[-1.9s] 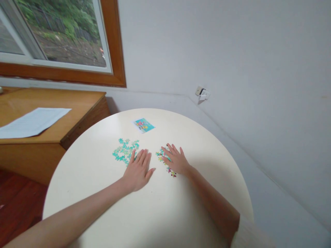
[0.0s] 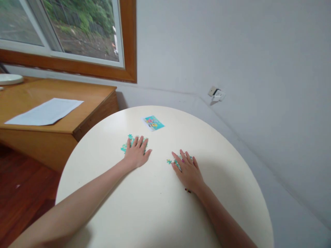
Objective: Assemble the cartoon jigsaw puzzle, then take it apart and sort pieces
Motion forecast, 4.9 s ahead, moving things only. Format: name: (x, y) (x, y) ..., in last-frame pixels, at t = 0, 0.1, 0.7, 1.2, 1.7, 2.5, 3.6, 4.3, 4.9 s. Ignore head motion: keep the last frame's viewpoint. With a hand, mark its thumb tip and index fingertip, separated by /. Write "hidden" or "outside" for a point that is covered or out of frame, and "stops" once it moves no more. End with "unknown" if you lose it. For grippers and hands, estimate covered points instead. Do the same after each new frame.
pile of multicolored puzzle pieces: (184, 169) (186, 171) (202, 183) (203, 181) (201, 177) (199, 171) (200, 168) stops
right hand: (173, 165)/(173, 153) (175, 166)/(175, 154) (191, 167)/(188, 158) (161, 177)/(161, 163) (186, 195)/(187, 176) (190, 173)/(194, 160) (191, 166)/(191, 155) (193, 166)/(189, 160) (196, 166)/(191, 159)

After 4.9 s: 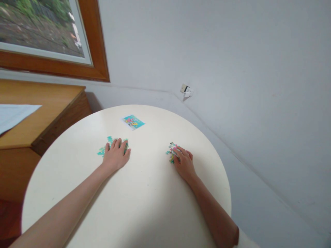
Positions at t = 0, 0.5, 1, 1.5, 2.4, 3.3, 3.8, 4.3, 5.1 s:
left hand: (128, 149)/(126, 142) (129, 148)/(128, 142) (125, 148)/(128, 145) (123, 148)/(125, 150) (122, 150)/(122, 155) (121, 152)/(120, 158) (140, 152)/(137, 158) (137, 151)/(150, 155) (142, 153)/(153, 157)
right hand: (176, 155)/(172, 150) (176, 155)/(171, 150) (174, 156)/(169, 153) (167, 161)/(167, 165) (175, 154)/(177, 159) (178, 151)/(182, 160) (167, 160)/(167, 159) (155, 171)/(153, 155) (157, 170)/(154, 157)

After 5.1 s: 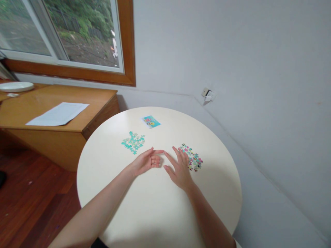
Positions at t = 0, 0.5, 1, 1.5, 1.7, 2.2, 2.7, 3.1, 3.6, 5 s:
left hand: (155, 147)/(163, 152) (157, 150)/(164, 153) (161, 157)/(160, 157) (160, 157)/(158, 157) (160, 157)/(158, 157) (158, 152)/(156, 153) (153, 147)/(150, 150) (151, 147)/(146, 144) (153, 149)/(147, 150) (151, 162)/(154, 162)
right hand: (166, 165)/(164, 153) (165, 166)/(163, 154) (162, 169)/(159, 158) unknown

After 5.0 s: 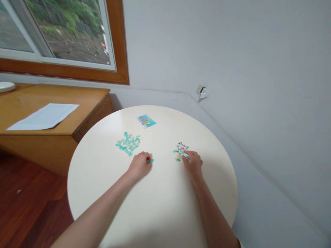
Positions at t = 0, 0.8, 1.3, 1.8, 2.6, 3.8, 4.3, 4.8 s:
teal puzzle piece: (152, 161) (152, 161) (152, 161) (152, 161) (160, 161) (181, 167) stops
left hand: (148, 163)/(151, 163) (150, 156)/(151, 156) (150, 154)/(152, 154) (152, 154)/(154, 153) (153, 157)/(154, 153) (150, 153)/(153, 152) stops
right hand: (184, 155)/(183, 152) (181, 156)/(179, 154) (182, 156)/(180, 153) (184, 155)/(181, 152) (162, 156)/(157, 154) (197, 161)/(193, 159) (187, 166)/(187, 162) (186, 166)/(187, 165)

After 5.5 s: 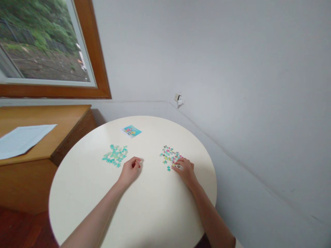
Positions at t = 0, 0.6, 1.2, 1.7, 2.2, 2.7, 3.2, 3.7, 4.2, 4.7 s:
yellow and black puzzle piece: hidden hidden hidden hidden hidden (174, 165) (173, 165) (149, 173) stops
left hand: (139, 161)/(142, 162) (140, 163)/(139, 165) (137, 166)/(135, 168) (137, 166)/(135, 168) (137, 167)/(137, 168) (140, 170)/(141, 172) (141, 170)/(140, 171) (135, 164)/(134, 166) stops
right hand: (174, 165)/(174, 165) (184, 161)/(181, 161) (183, 164)/(180, 162) (178, 165)/(178, 164) (177, 165)/(176, 163) (177, 165)/(177, 164) (174, 163)/(172, 161) (146, 170)/(148, 171) (149, 170)/(148, 169) (149, 170)/(148, 168)

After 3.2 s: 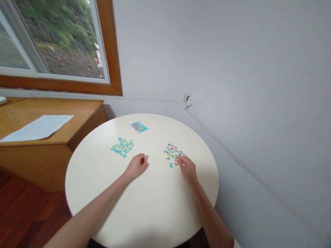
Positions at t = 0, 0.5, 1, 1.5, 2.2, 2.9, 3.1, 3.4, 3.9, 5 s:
yellow and black puzzle piece: (176, 163) (152, 167) stops
left hand: (144, 163)/(144, 164) (140, 157)/(139, 158) (141, 158)/(140, 159) (140, 158)/(139, 159) (140, 158)/(139, 159) (152, 168)/(154, 164) (151, 169)/(155, 165) (151, 167)/(154, 162) (150, 165)/(152, 160) (143, 155)/(145, 153)
right hand: (178, 161)/(176, 158) (149, 164)/(151, 165) (152, 164)/(152, 164) (152, 164)/(152, 163) (172, 157)/(169, 157) (169, 160)/(168, 158) (169, 160)/(168, 158) (169, 160)/(168, 159) (168, 160)/(168, 159) (171, 155)/(171, 152)

